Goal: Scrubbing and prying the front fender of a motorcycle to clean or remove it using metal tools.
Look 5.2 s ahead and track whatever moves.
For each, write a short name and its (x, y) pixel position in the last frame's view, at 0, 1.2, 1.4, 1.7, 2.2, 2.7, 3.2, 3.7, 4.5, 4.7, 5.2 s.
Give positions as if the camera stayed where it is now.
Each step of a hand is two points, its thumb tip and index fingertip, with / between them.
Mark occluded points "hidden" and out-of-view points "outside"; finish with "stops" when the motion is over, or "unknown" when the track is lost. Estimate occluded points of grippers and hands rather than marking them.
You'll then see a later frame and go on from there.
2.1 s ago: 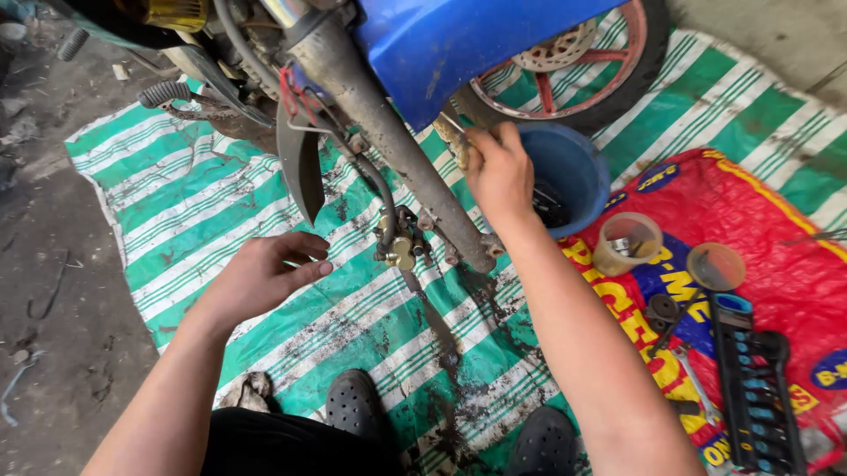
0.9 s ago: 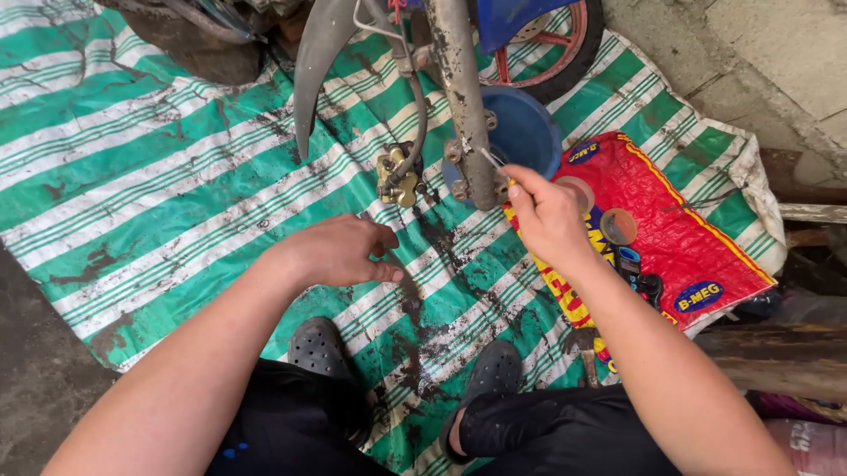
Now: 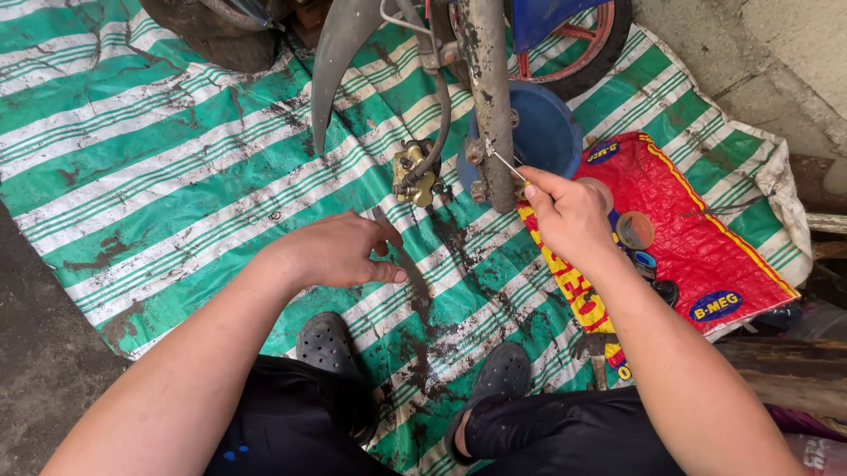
thin metal hook pick: (510, 168) (511, 169) (509, 167) (511, 168) (508, 165) (516, 166) (518, 173) (518, 170) (519, 176) (519, 169) (496, 349)
left hand: (405, 276)/(396, 252) (402, 271)/(393, 245) (403, 272)/(393, 245) (402, 273)/(392, 247) (402, 272)/(392, 246) (395, 273)/(385, 247) (394, 272)/(385, 245) (395, 274)/(385, 250) (394, 268)/(381, 244) (393, 271)/(383, 246) (492, 154)/(455, 118)
right hand: (538, 191)/(525, 173) (535, 190)/(520, 176) (537, 188)/(522, 177) (533, 186)/(518, 175) (530, 180)/(516, 166) (542, 183)/(528, 171) (553, 190)/(537, 178) (547, 189)/(530, 174) (549, 193)/(534, 180) (549, 187)/(532, 172) (522, 354)/(518, 354)

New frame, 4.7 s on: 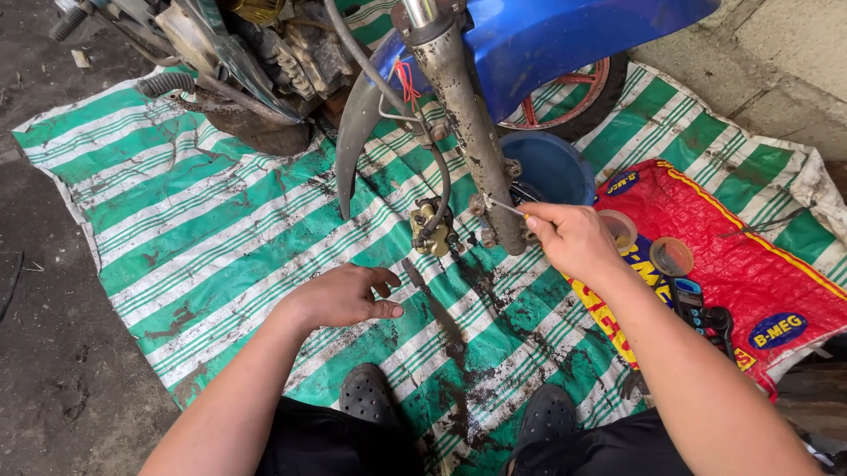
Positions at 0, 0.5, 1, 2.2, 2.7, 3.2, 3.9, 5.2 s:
thin metal hook pick: (508, 209) (506, 380) (514, 389) (516, 388) (509, 390) (483, 349) (444, 237) (436, 240)
motorcycle front fork with blue fender: (549, 33) (549, 33) (537, 37) (429, 162) (373, 160) (348, 167) (270, 210) (350, 179)
left hand: (400, 310)/(393, 289) (471, 200)/(441, 172) (480, 139)/(462, 147) (413, 181)/(413, 167) (419, 201)/(417, 189) (397, 220)/(389, 212) (371, 332)/(356, 304) (356, 206)/(315, 145)
right hand: (536, 222)/(521, 210) (531, 383)/(528, 383) (537, 402)/(538, 394) (538, 400)/(547, 394) (534, 404)/(545, 398) (524, 355)/(515, 356) (454, 237)/(456, 255) (449, 243)/(453, 252)

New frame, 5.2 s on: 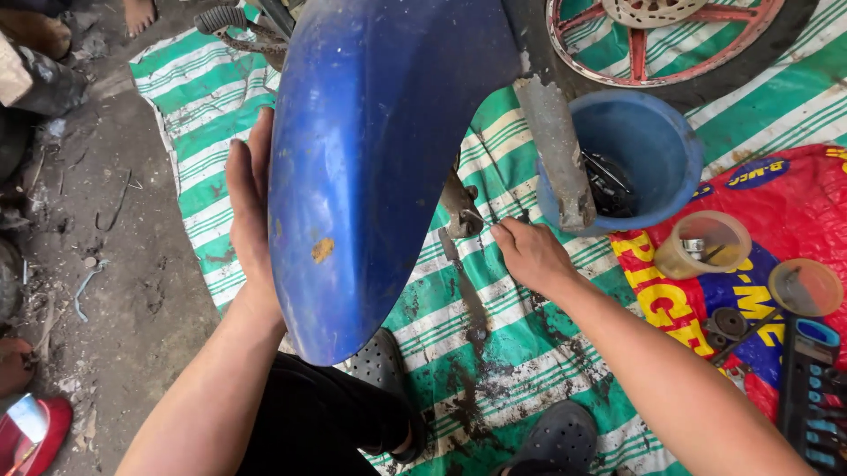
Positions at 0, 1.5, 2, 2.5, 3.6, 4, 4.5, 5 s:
thin metal hook pick: (484, 222) (485, 219) (487, 226) (562, 156) (545, 106) stops
motorcycle front fork with blue fender: (367, 152) (305, 165) (313, 158) (346, 158) (348, 146) stops
left hand: (340, 205)/(247, 146) (309, 218)/(233, 165) (332, 224)/(225, 166) (304, 209)/(243, 171) (309, 218)/(238, 169) (310, 228)/(234, 168) (308, 230)/(229, 170) (305, 241)/(232, 169)
right hand: (497, 229)/(504, 239) (496, 223)/(508, 242) (502, 232)/(507, 245) (594, 205)/(582, 160) (573, 147)/(563, 104) stops

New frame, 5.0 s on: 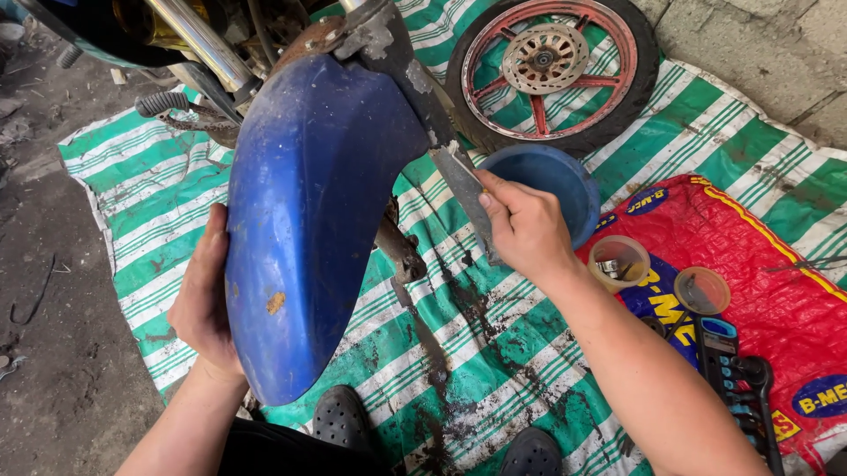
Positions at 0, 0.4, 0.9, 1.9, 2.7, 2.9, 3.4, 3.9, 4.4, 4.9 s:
thin metal hook pick: (466, 169) (468, 156) (470, 121) (462, 113) (446, 113) (446, 113) (446, 118) (435, 122) (426, 99) (434, 98)
motorcycle front fork with blue fender: (311, 209) (308, 209) (322, 224) (324, 232) (322, 230) stops
left hand: (283, 290)/(222, 232) (281, 296)/(219, 229) (296, 308)/(235, 252) (300, 319)/(238, 258) (301, 323)/(235, 256) (300, 317)/(238, 254) (299, 320)/(234, 254) (309, 321)/(237, 251) (310, 330)/(233, 252) (309, 335)/(236, 252)
right hand: (490, 200)/(481, 172) (487, 181)/(476, 157) (485, 148)/(472, 127) (485, 143)/(476, 118) (472, 144)/(461, 118) (472, 141)/(460, 114) (472, 146)/(461, 121) (462, 147)/(451, 125) (449, 128)/(433, 104) (455, 124)/(443, 100)

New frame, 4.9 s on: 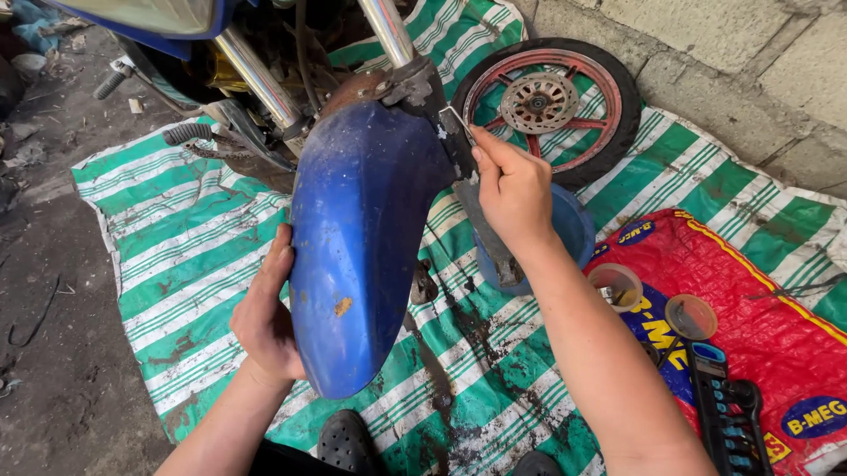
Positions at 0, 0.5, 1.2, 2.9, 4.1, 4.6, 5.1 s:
thin metal hook pick: (463, 126) (468, 114) (540, 288) (518, 273) (526, 266) (528, 262) (521, 264)
motorcycle front fork with blue fender: (361, 233) (366, 234) (344, 221) (328, 218) hidden hidden (306, 219)
left hand: (351, 325)/(291, 248) (341, 320)/(291, 252) (301, 284)/(270, 251) (294, 291)/(269, 252) unknown
right hand: (480, 148)/(470, 128) (479, 140)/(476, 122) (548, 295)/(545, 300) (533, 279)/(549, 296) (538, 273)/(554, 290) stops

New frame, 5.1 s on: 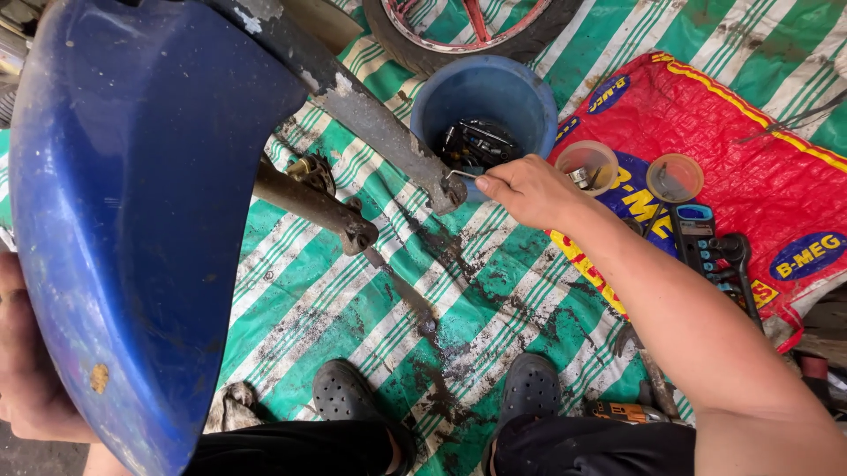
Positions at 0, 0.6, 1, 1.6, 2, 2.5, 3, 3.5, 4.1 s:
motorcycle front fork with blue fender: (135, 205) (140, 192) (150, 181) (150, 189) (150, 186) (142, 193) (129, 190) (145, 189) (144, 203)
left hand: (61, 325)/outside (129, 292)/(23, 285) (124, 268)/(28, 263) (127, 276)/(30, 275) (117, 272)/(35, 271) (121, 279)/(29, 278) (111, 305)/outside (125, 276)/(26, 274) (96, 315)/(28, 298)
right hand: (483, 179)/(507, 203) (487, 173)/(496, 190) (483, 174)/(495, 190) (491, 176)/(509, 193) (496, 175)/(513, 191) (487, 174)/(506, 192) (488, 177)/(503, 192) (491, 175)/(509, 197) (486, 202)/(484, 193)

